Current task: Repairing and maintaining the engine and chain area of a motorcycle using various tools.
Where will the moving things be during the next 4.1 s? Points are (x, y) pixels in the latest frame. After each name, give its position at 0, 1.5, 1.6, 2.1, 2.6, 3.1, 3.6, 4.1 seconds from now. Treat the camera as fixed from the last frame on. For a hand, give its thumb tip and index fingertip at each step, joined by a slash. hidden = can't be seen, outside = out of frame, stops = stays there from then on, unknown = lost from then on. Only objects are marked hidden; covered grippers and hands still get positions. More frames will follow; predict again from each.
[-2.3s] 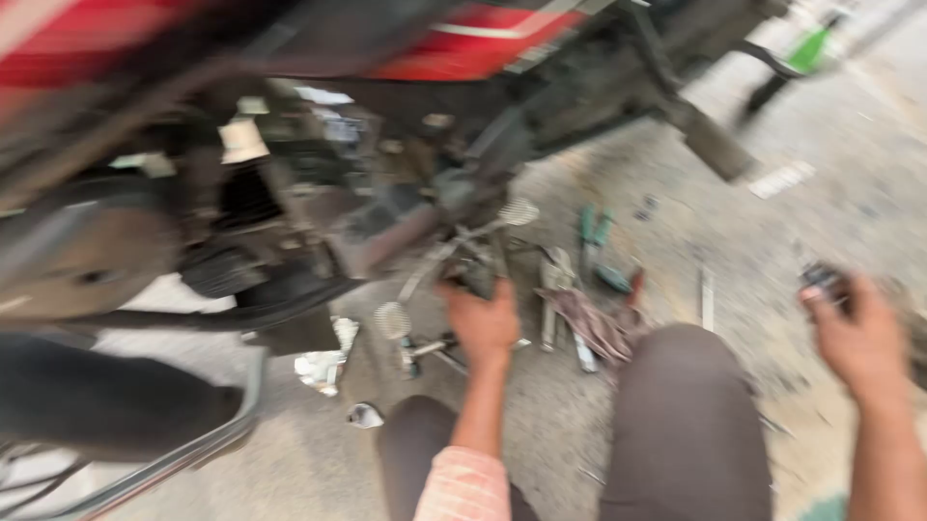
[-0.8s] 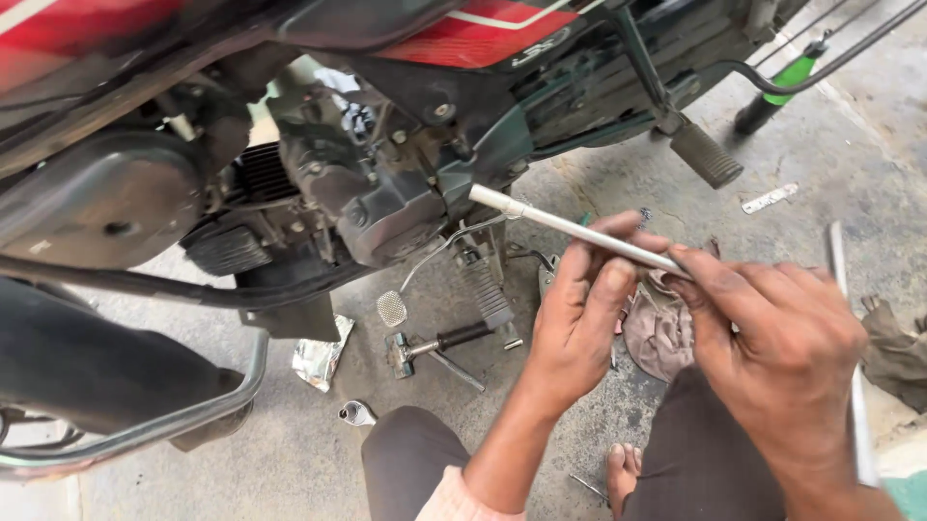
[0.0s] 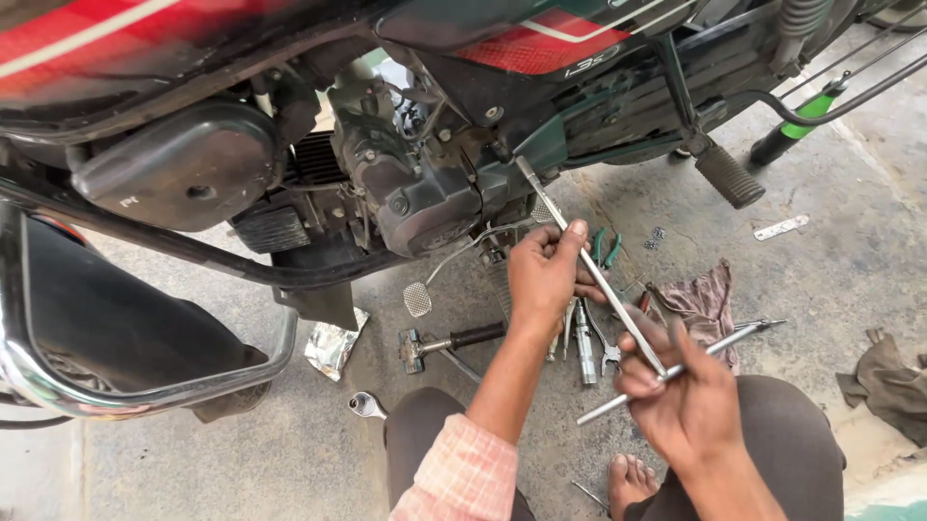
steel T-handle socket wrench: (601, 282) (571, 270) (570, 270) (585, 273) (594, 257) (573, 261) (569, 259) (580, 244)
left hand: (576, 219)/(581, 241) (604, 303)/(606, 319) (600, 303)/(604, 326) (586, 283)/(608, 301) (603, 258)/(620, 266) (593, 240)/(583, 228) (580, 238)/(578, 231) (581, 221)/(600, 221)
right hand: (683, 321)/(630, 316) (620, 311)/(607, 335) (617, 312)/(606, 336) (611, 341)/(613, 335) outside (657, 396)/(587, 419) (631, 342)/(603, 345) (658, 406)/(657, 395)

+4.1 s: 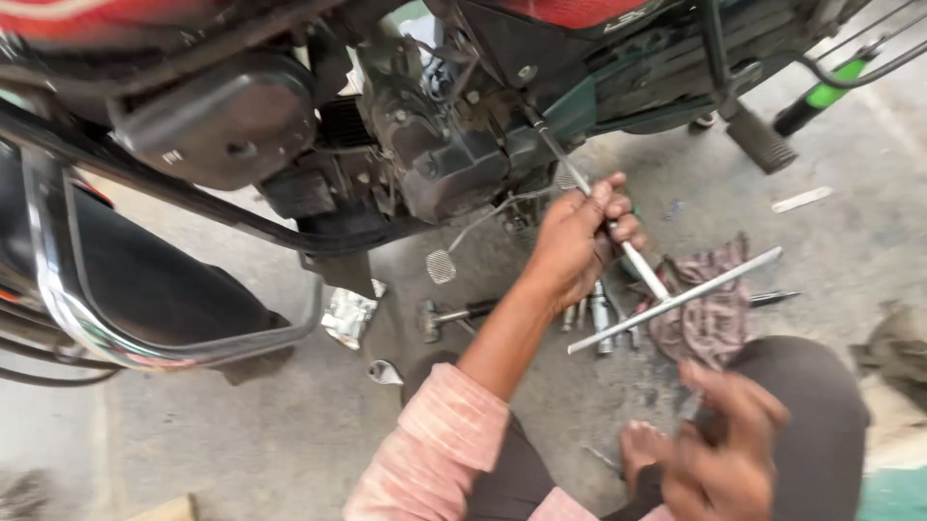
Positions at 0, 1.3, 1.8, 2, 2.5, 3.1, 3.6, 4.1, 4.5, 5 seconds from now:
steel T-handle socket wrench: (605, 217) (600, 233) (598, 235) (597, 232) (594, 239) (596, 311) (584, 359) (565, 349) (571, 351) (598, 308)
small cover bolt: hidden hidden hidden hidden hidden hidden (528, 128) (619, 212) (655, 345) (655, 314)
left hand: (607, 194)/(626, 193) (602, 188)/(603, 196) (588, 181)/(592, 187) (576, 185)/(592, 176) (580, 199)/(595, 190) (588, 271)/(605, 273) (593, 331)/(605, 334) (569, 332)/(582, 335) (581, 332)/(587, 332) (593, 273)/(592, 279)
right hand: (685, 373)/(684, 362) (663, 396)/(623, 397) (686, 336)/(617, 353) (678, 346)/(625, 364) (630, 400)/(631, 381) (633, 266)/(625, 234) (538, 137)/(542, 127) (625, 228)/(628, 218) (656, 345)/(664, 343) (658, 387)/(637, 331)

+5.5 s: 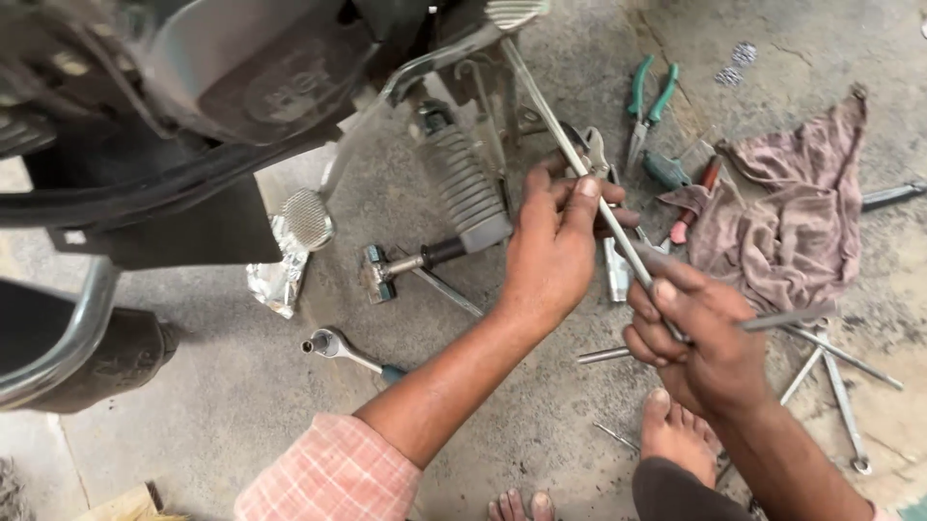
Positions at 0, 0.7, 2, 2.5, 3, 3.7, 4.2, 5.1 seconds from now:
steel T-handle socket wrench: (605, 210) (841, 216) (628, 199) (574, 196) (593, 163) (805, 183) outside (645, 182)
left hand: (590, 185)/(583, 165) (552, 296)/(555, 281) (561, 264)/(558, 252) (533, 167)/(590, 142) (562, 158)/(613, 154) (580, 303)/(593, 296) (594, 309)/(540, 226) (614, 162)/(590, 169)
right hand: (664, 294)/(626, 248) (867, 326)/(856, 339) (698, 289)/(650, 249) (630, 248)/(573, 197) (645, 223)/(607, 186) (875, 315)/(833, 274) outside (695, 263)/(675, 221)

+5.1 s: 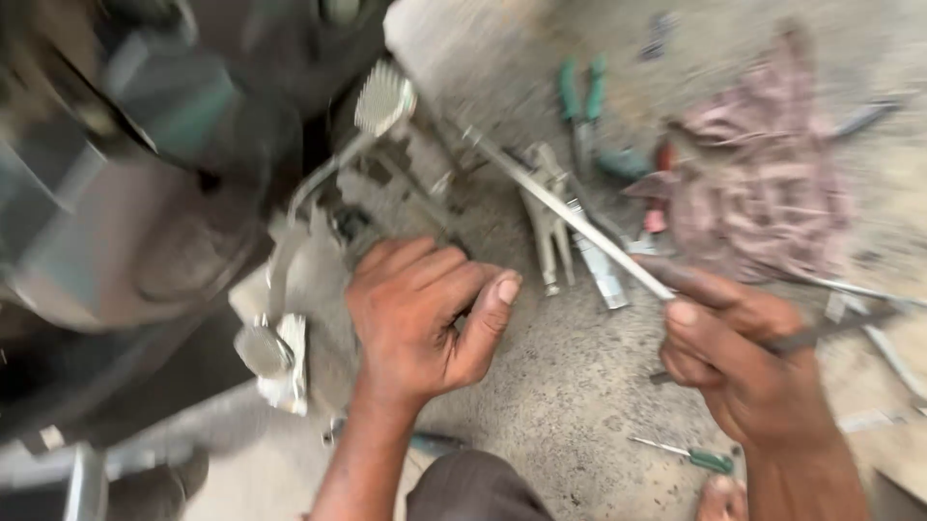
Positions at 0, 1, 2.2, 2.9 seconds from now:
steel T-handle socket wrench: (601, 242) (545, 329) (505, 305) (491, 308)
left hand: (513, 272)/(500, 280) (519, 368)/(514, 380) (374, 411)/(444, 394) (408, 402)/(439, 398)
right hand: (688, 316)/(652, 270) (650, 430)/(625, 383) (581, 414)/(570, 366) (568, 410)/(540, 355)

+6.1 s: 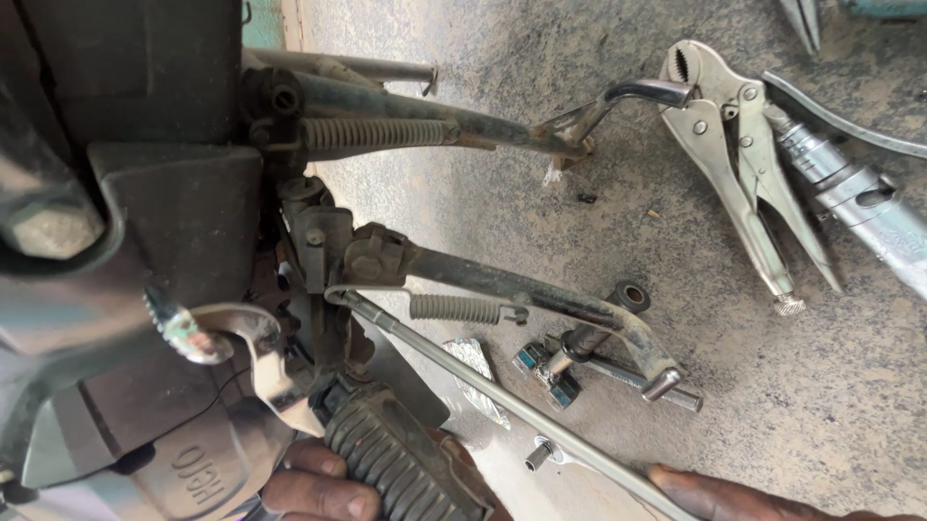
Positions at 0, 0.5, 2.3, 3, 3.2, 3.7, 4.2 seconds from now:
steel T-handle socket wrench: (529, 415) (590, 387) (480, 428) (499, 415) (523, 425) (537, 341) (489, 341)
left hand: (268, 509)/outside (386, 461)/(404, 493) (384, 472)/(380, 501) outside outside outside outside
right hand: (759, 509)/(721, 483) (778, 502)/(735, 446) (828, 511)/(762, 448) (625, 517)/(583, 444) (625, 493)/(581, 442) (634, 443)/(595, 372) (594, 474)/(586, 387)

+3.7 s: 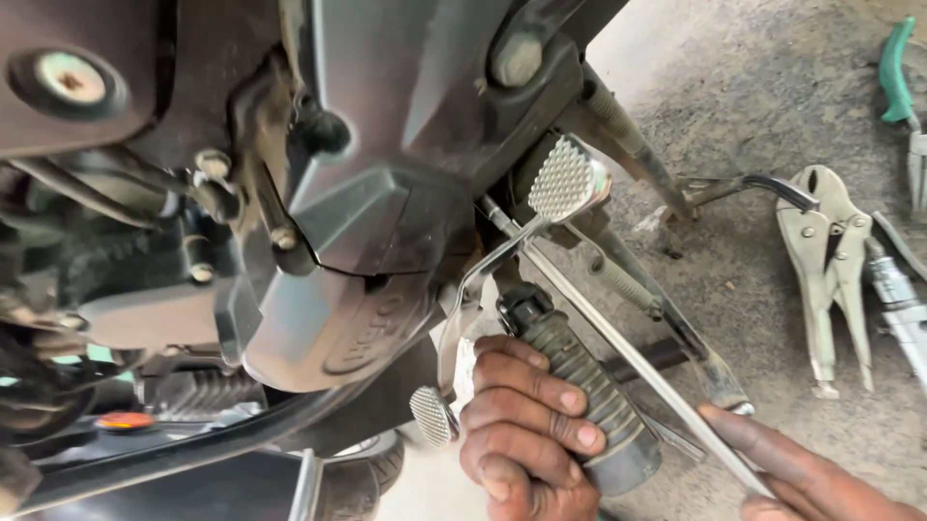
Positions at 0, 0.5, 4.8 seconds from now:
steel T-handle socket wrench: (645, 369) (647, 341) (570, 435)
left hand: (491, 471)/(563, 473) (469, 428)/(538, 446) (642, 401)/(633, 426)
right hand: (734, 492)/(696, 417) (755, 486)/(743, 410) (753, 519)/(710, 510)

